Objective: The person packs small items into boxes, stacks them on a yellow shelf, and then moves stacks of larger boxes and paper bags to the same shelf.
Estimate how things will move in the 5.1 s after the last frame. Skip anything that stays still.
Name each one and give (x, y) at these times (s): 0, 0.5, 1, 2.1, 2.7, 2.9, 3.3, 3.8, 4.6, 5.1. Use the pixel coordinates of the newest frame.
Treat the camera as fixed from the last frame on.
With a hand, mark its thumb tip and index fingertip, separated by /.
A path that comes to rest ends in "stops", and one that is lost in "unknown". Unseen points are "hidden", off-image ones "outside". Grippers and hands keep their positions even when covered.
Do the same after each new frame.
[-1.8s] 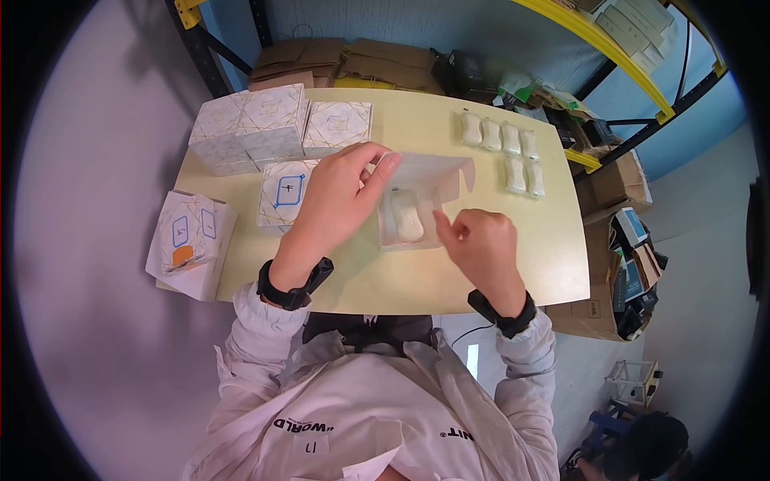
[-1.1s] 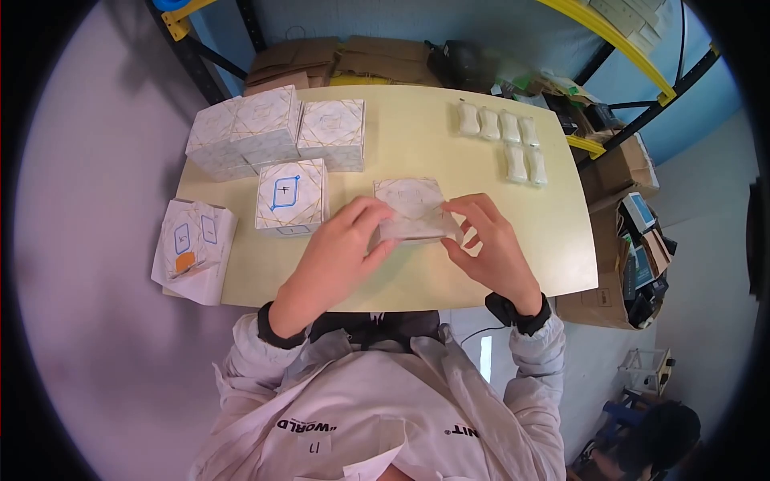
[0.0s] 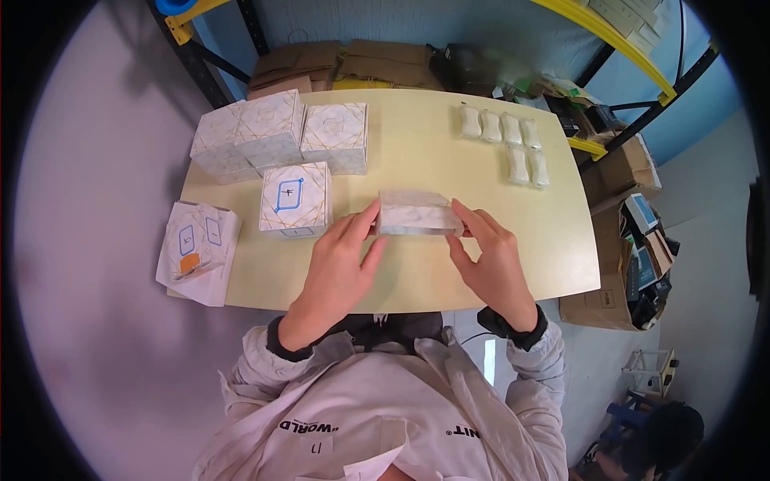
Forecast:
white marble-patterned box: (416, 213) (411, 201) (412, 192) (412, 189) (411, 190) (411, 191) (410, 192) (410, 193) (380, 206) (358, 203)
left hand: (383, 244)/(374, 197) (380, 216)/(371, 184) (379, 203)/(372, 175) (381, 195)/(368, 162) (379, 197)/(375, 153) (381, 199)/(375, 157) (382, 200)/(373, 166) (382, 197)/(371, 183) (343, 231)/(346, 205) (342, 244)/(342, 225)
right hand: (450, 239)/(455, 204) (448, 195)/(449, 189) (456, 171)/(446, 176) (455, 164)/(450, 190) (455, 166)/(453, 191) (456, 167)/(453, 190) (447, 184)/(441, 170) (445, 204)/(440, 175) (426, 237)/(411, 219) (405, 243)/(377, 222)

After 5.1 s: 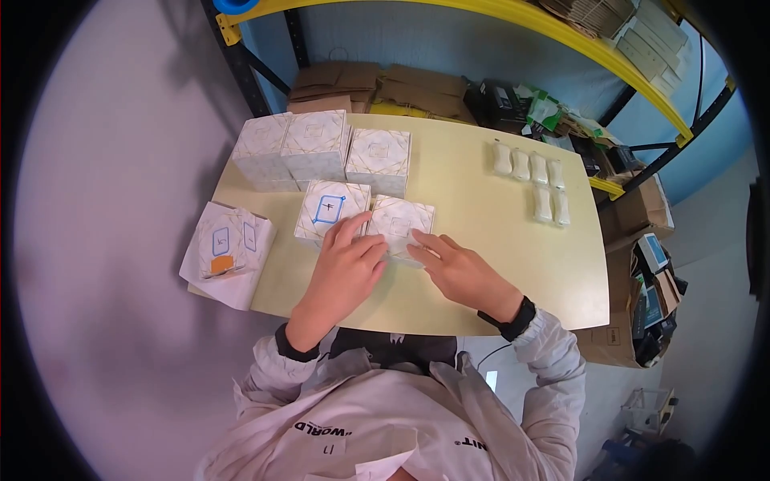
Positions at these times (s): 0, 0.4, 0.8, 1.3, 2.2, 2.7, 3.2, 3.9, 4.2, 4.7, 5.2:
white marble-patterned box: (401, 228) (379, 224) (375, 223) (369, 217) stops
white marble-patterned box: (379, 155) (379, 155) (379, 155) (377, 157) (444, 195) (462, 231) (459, 238) (460, 242) (457, 245) (456, 239) (460, 236)
left hand: (381, 265)/(383, 247) (364, 265)/(365, 246) (361, 262)/(362, 241) (391, 278)/(411, 256) (404, 259)/(408, 223) (427, 256)/(440, 226) (426, 264)/(439, 239) (430, 272)/(439, 248) (427, 282)/(439, 251) (430, 273)/(435, 261) (446, 214)/(445, 209)
right hand: (438, 270)/(416, 248) (412, 270)/(390, 246) (397, 193)/(403, 170) (390, 180)/(401, 126) (456, 232)/(467, 176) (471, 261)/(475, 217) (468, 270)/(474, 227) (473, 279)/(474, 237) (471, 289)/(472, 245) (478, 281)/(473, 249) (476, 263)/(489, 246)

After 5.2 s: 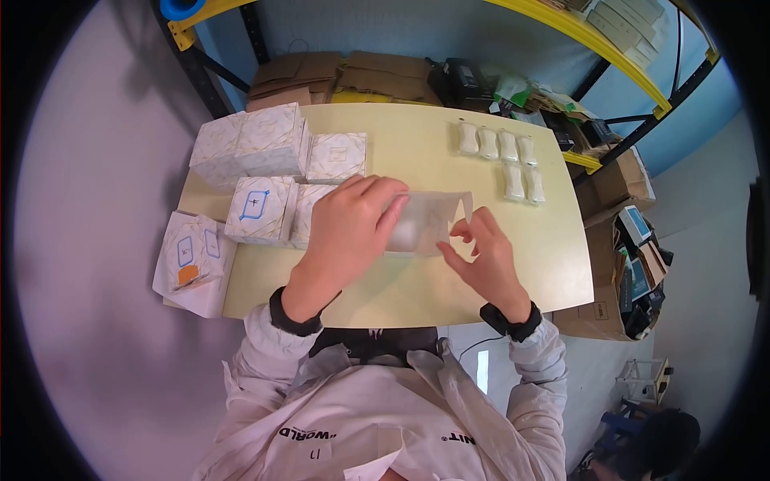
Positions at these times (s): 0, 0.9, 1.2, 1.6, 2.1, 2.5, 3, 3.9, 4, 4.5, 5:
white marble-patterned box: (419, 224) (428, 205) (428, 205) (427, 205) (426, 205) (424, 206) (424, 204) (425, 208) (425, 210) (423, 216) (425, 220)
small wrapped white soap bar: (513, 182) (513, 182) (513, 182) (514, 178) (506, 185) (488, 222) (424, 227) (418, 218) (418, 219) (421, 230) (421, 230)
left hand: (401, 203)/(399, 196) (405, 157)/(397, 162) (402, 156)/(394, 161) (402, 158)/(394, 163) (400, 158)/(392, 161) (401, 159)/(393, 162) (399, 163)/(393, 163) (402, 171)/(395, 169) (402, 173)/(393, 171) (399, 184)/(394, 178) (393, 200)/(394, 187)
right hand: (442, 250)/(454, 231) (450, 258)/(450, 245) (502, 200)/(506, 193) (503, 189)/(521, 183) (504, 201)/(517, 197) (493, 238)/(498, 219) (435, 244)/(436, 220) (413, 229)/(433, 213) (412, 227)/(433, 214) (470, 221)/(476, 230) (470, 229)/(469, 186)

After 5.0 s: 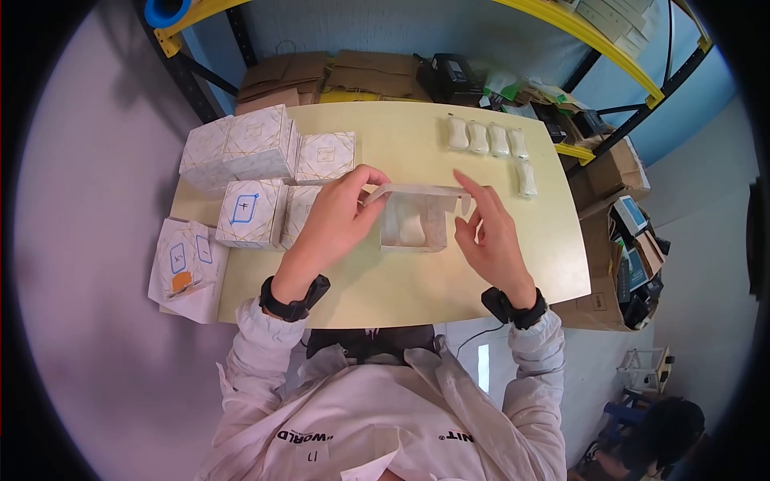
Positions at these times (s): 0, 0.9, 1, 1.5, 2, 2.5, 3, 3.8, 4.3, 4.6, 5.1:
left hand: (381, 198)/(382, 185) (383, 269)/(392, 225) (385, 269)/(391, 221) (400, 274)/(387, 222) (385, 258)/(380, 200) (387, 248)/(373, 213) (384, 225)/(369, 197) (386, 215)/(375, 182) (385, 216)/(374, 184) (384, 220)/(373, 171) (383, 217)/(374, 170)
right hand: (461, 225)/(458, 181) (443, 265)/(442, 227) (437, 266)/(441, 225) (437, 269)/(437, 229) (444, 244)/(441, 216) (440, 220)/(442, 209) (455, 214)/(440, 194) (455, 192)/(441, 198) (453, 197)/(439, 190) (452, 200)/(439, 186) (454, 192)/(437, 191)

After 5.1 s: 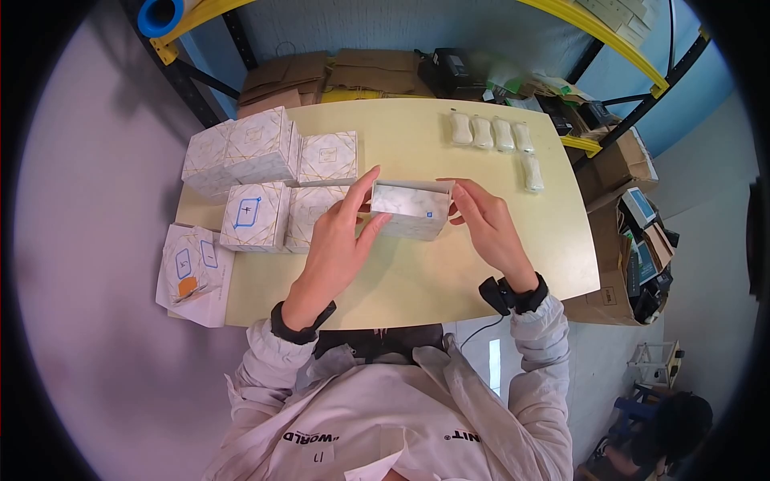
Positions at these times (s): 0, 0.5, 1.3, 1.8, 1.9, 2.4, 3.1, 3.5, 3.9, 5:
white marble-patterned box: (410, 209) (410, 210) (411, 209) (411, 212) (411, 212) (411, 210) (410, 213) (402, 227) (336, 217) (313, 215)
left hand: (386, 218)/(375, 170) (387, 218)/(375, 169) (388, 216)/(376, 168) (389, 217)/(378, 170) (389, 217)/(378, 171) (390, 217)/(378, 170) (379, 209)/(373, 188) (370, 230)/(365, 200) (319, 256)/(294, 225) (298, 253)/(288, 229)
right hand: (457, 190)/(440, 189) (457, 185)/(443, 192) (459, 181)/(440, 192) (454, 201)/(440, 188) (453, 197)/(441, 188) (450, 198)/(439, 190) (442, 226)/(436, 199) (432, 259)/(424, 215) (390, 252)/(357, 223) (362, 173)/(358, 141)

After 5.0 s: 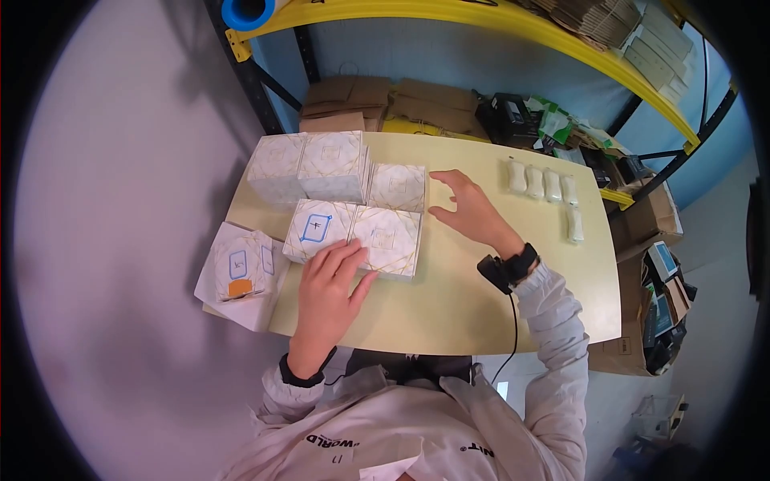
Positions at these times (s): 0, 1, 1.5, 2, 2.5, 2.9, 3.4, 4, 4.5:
white marble-patterned box: (398, 188) (421, 190) (498, 250) (511, 281) (508, 283) (505, 292) (502, 289) (499, 276) (496, 273)
left hand: (369, 276)/(364, 252) (376, 268)/(368, 245) (474, 277)/(485, 237) (492, 297)/(502, 270) (496, 298)/(502, 272) (495, 279)/(495, 274) (493, 278)/(493, 272) (488, 247)/(486, 240) (486, 234)/(483, 226)
right hand: (434, 210)/(433, 178) (435, 219)/(445, 171) (519, 251)/(512, 249) (516, 301)/(523, 268) (511, 301)/(522, 270) (500, 306)/(513, 270) (495, 313)/(513, 262) (568, 229)/(581, 221) (569, 236)/(581, 225)

